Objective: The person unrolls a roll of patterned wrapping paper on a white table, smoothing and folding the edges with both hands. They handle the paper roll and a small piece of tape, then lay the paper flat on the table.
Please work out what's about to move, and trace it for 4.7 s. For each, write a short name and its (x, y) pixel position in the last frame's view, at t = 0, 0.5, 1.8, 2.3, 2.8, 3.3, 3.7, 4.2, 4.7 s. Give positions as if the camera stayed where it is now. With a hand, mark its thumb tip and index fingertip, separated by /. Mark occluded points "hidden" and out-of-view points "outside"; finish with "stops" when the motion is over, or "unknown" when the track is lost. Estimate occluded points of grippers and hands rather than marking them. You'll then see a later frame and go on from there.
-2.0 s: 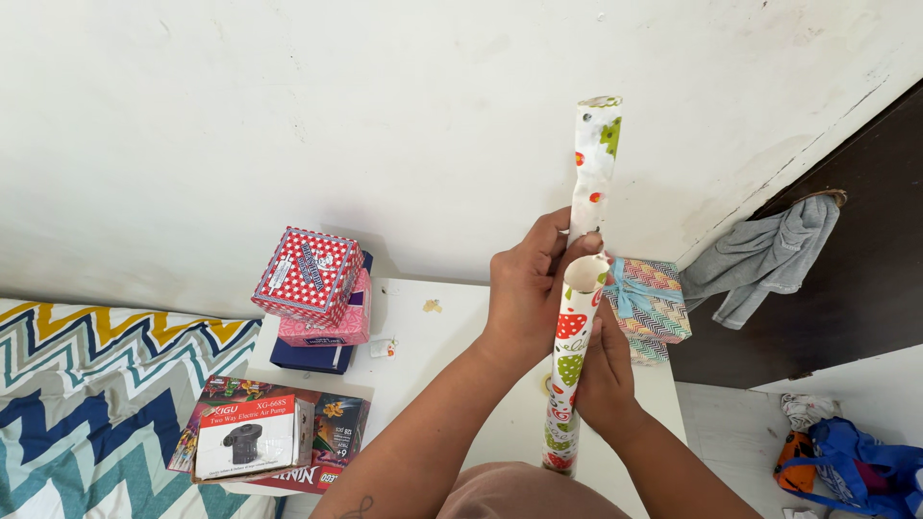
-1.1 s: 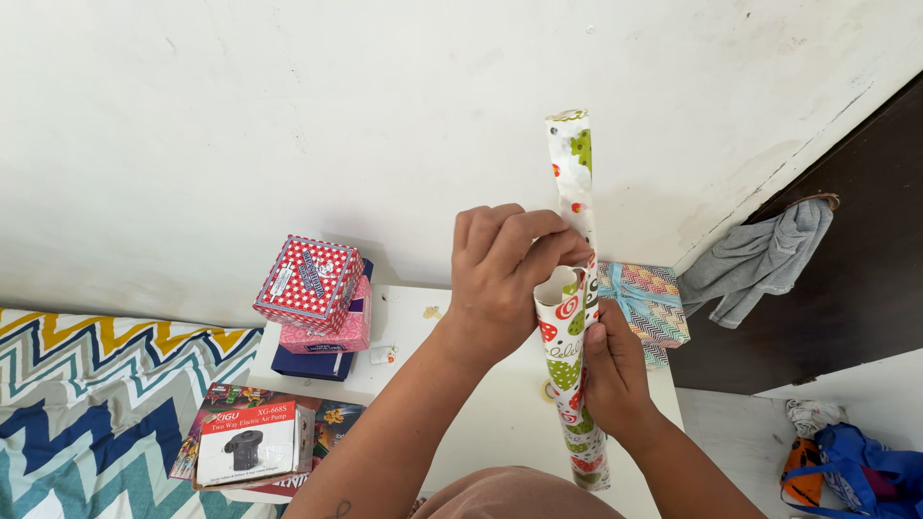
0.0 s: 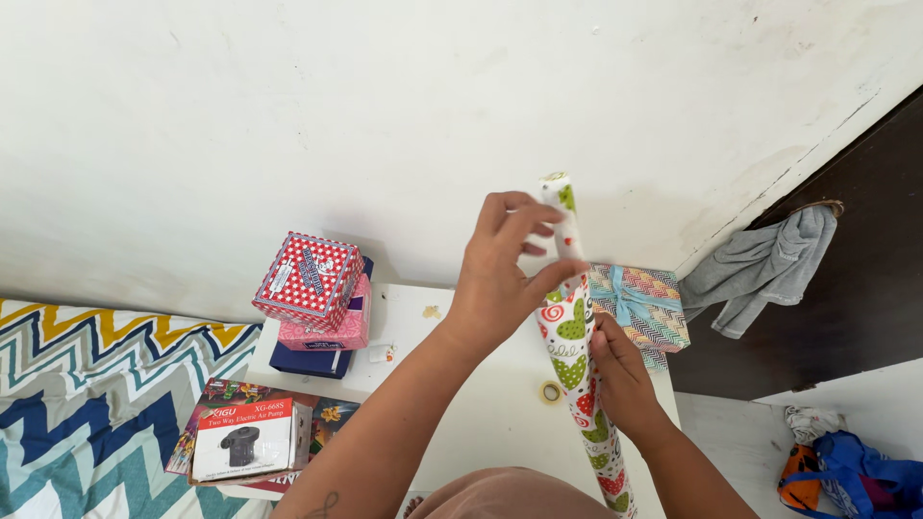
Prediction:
heart-patterned wrapping paper roll: (577, 353) (578, 365) (587, 375) (584, 376) (584, 379) (585, 379) (585, 386) stops
left hand: (582, 268)/(565, 216) (576, 288)/(561, 226) (570, 288)/(566, 277) (561, 292)/(557, 283) (539, 254)/(544, 233) (545, 289)/(562, 274) (542, 292)/(550, 289) (543, 289)/(542, 287) (549, 304)/(567, 277)
right hand: (596, 332)/(568, 326) (589, 292)/(562, 293) (580, 289)/(571, 285) (575, 293)/(562, 280) (578, 295)/(563, 285) (582, 296)/(564, 287) (574, 300)/(562, 294) (568, 303)/(561, 300) (568, 312)/(552, 316)

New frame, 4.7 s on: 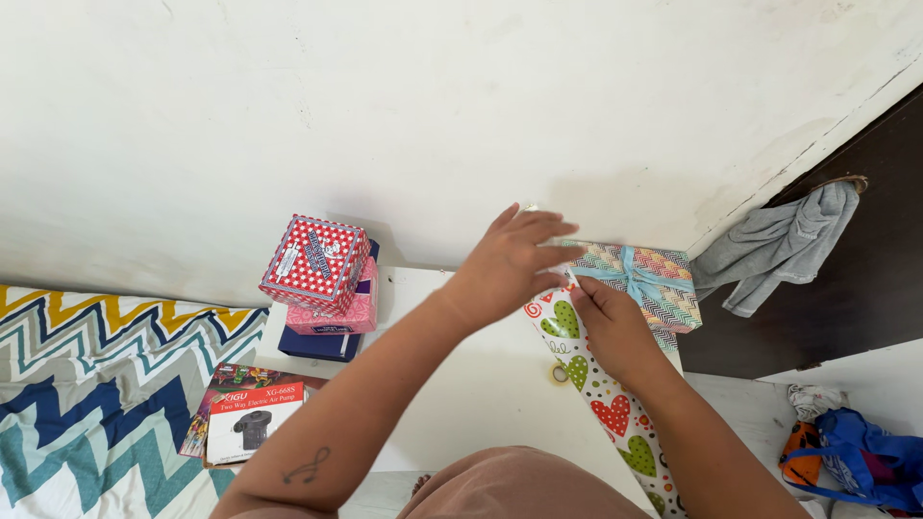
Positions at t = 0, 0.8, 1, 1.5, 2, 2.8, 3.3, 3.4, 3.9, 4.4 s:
heart-patterned wrapping paper roll: (591, 372) (594, 370) (594, 368) (590, 364) (593, 364) (597, 358) (586, 376) (588, 373) (589, 361) (588, 353)
left hand: (556, 284)/(575, 256) (495, 195)/(497, 189) (501, 210)/(490, 210) (573, 275)/(570, 257) (554, 261)/(554, 252) (556, 288)/(554, 286) (524, 225)/(517, 190) (553, 258)/(537, 196) (573, 291)/(558, 243) (575, 297)/(565, 250)
right hand: (575, 293)/(558, 296) (584, 291)/(570, 286) (585, 289)/(567, 286) (584, 282)/(570, 284) (586, 282)/(580, 283) (573, 291)/(575, 289) (579, 301)/(569, 295) (578, 299)/(569, 294) (580, 303)/(563, 292) (583, 307)/(575, 299)

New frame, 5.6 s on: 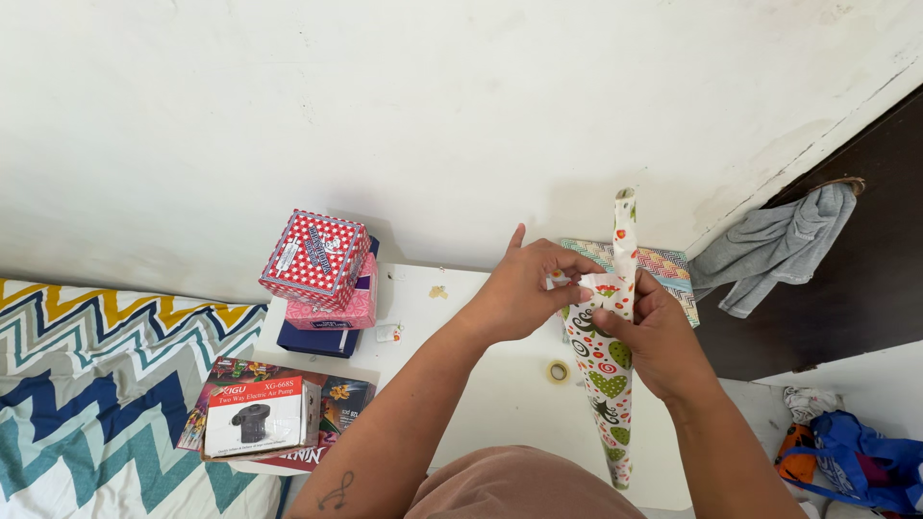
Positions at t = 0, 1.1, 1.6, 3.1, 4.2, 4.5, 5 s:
heart-patterned wrapping paper roll: (607, 346) (599, 351) (608, 345) (620, 325) (607, 340) (603, 344) (599, 347)
left hand: (587, 295)/(597, 278) (613, 299)/(602, 297) (590, 281)/(586, 285) (589, 274)/(577, 231) (614, 298)/(599, 284) (612, 292)/(591, 293) (606, 295)/(592, 297)
right hand: (599, 314)/(601, 281) (608, 316)/(589, 287) (618, 303)/(602, 289) (602, 291)/(603, 272) (606, 305)/(599, 291) (614, 309)/(598, 292) (598, 313)/(608, 297)

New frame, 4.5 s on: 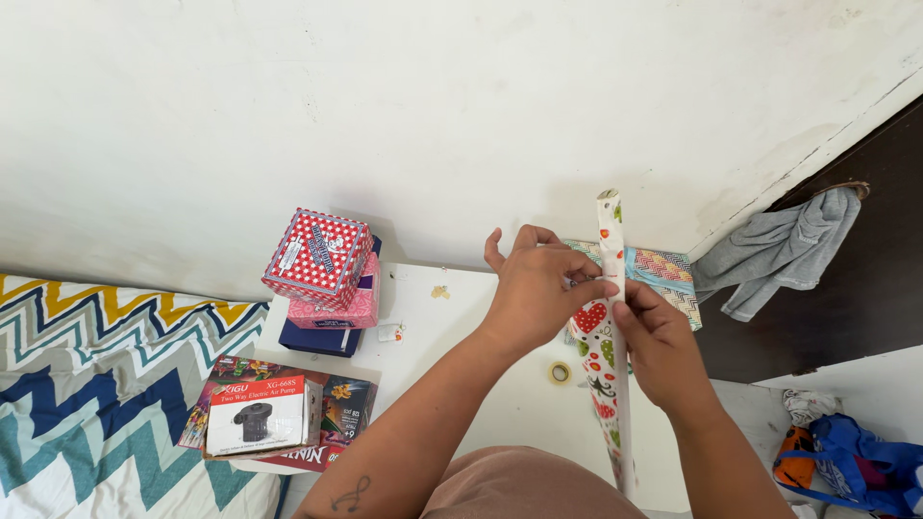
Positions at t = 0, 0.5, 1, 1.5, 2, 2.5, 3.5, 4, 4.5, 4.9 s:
heart-patterned wrapping paper roll: (606, 343) (602, 346) (614, 348) (615, 349) (617, 346) (609, 344) (628, 345) (626, 345) (621, 336) (612, 331)
left hand: (615, 291)/(594, 292) (609, 294)/(595, 296) (605, 286)/(598, 283) (604, 292)/(591, 293) (589, 277)/(588, 277) (602, 290)/(584, 285) (589, 284)/(582, 284) (587, 289)/(580, 287) (577, 281)/(570, 279) (565, 273)/(564, 265)
right hand: (617, 308)/(601, 291) (600, 312)/(610, 296) (619, 307)/(624, 288) (625, 302)/(613, 281) (609, 301)/(615, 282) (599, 304)/(600, 298) (617, 304)/(629, 282) (628, 294)/(630, 279) (637, 294)/(636, 266) (648, 283)/(638, 260)

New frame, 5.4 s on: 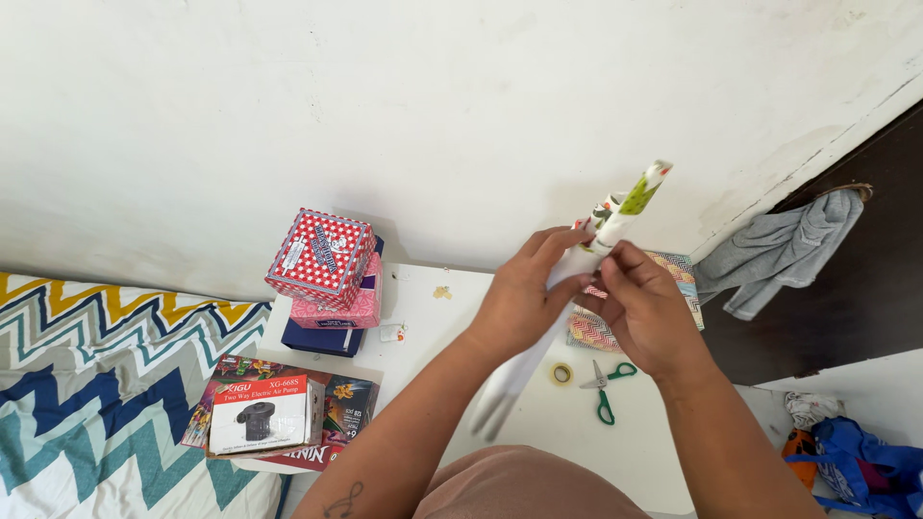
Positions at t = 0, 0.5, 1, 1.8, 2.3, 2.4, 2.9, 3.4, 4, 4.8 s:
heart-patterned wrapping paper roll: (555, 306) (526, 297) (527, 353) (558, 389) (552, 409) (551, 416) (534, 407) (513, 404) (522, 370) (562, 302)
green-handled scissors: (603, 385) (603, 385) (617, 398) (716, 379) (681, 397) (678, 400) (654, 397) (650, 385) (617, 394) (656, 441)
left hand: (586, 280)/(585, 232) (549, 257)/(542, 239) (587, 296)/(589, 287) (625, 360)/(625, 355) (627, 379)/(620, 368) (629, 384)/(620, 373) (616, 371)/(600, 360) (611, 371)/(600, 361) (579, 299)/(563, 296) (556, 222)/(501, 202)
right hand: (606, 258)/(586, 243) (606, 400)/(624, 361) (614, 411)/(630, 388) (660, 419)/(658, 373) (640, 441)/(638, 373) (637, 443)/(635, 377) (620, 429)/(632, 415) (614, 411)/(617, 388) (602, 418)/(633, 396) (539, 310)/(562, 283)

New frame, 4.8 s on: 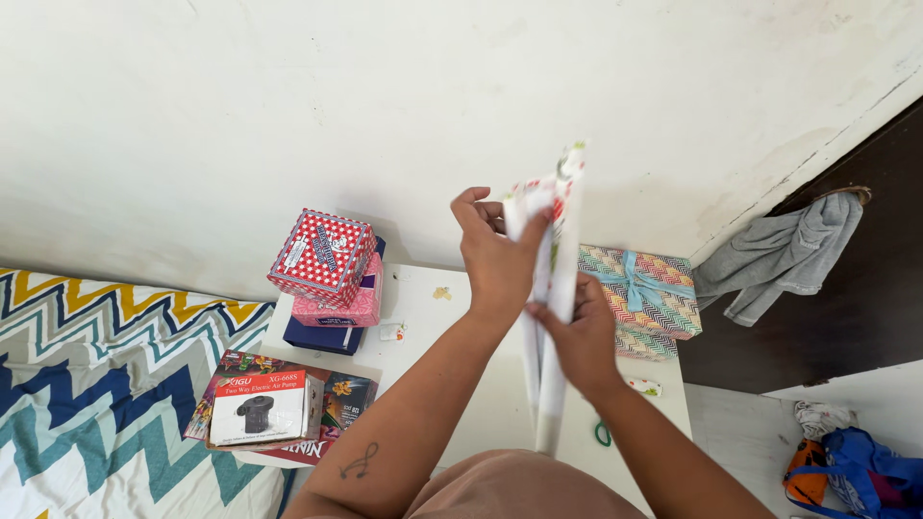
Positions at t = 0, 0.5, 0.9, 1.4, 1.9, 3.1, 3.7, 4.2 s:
heart-patterned wrapping paper roll: (551, 296) (568, 294) (583, 280) (597, 283) (599, 281) (605, 264) (689, 275) (653, 251)
left hand: (545, 214)/(490, 194) (523, 238)/(521, 219) (573, 243)/(525, 211) (530, 214)/(522, 204) (495, 192)/(545, 188) (450, 227)/(450, 193) (364, 182)/(357, 156) (524, 183)/(505, 87)
right hand: (529, 304)/(553, 277) (599, 256)/(598, 248) (589, 273)/(603, 253) (612, 264)/(638, 265) (626, 248)/(635, 237) (723, 250)/(726, 225) (756, 257)/(765, 251) (736, 230)/(741, 212)

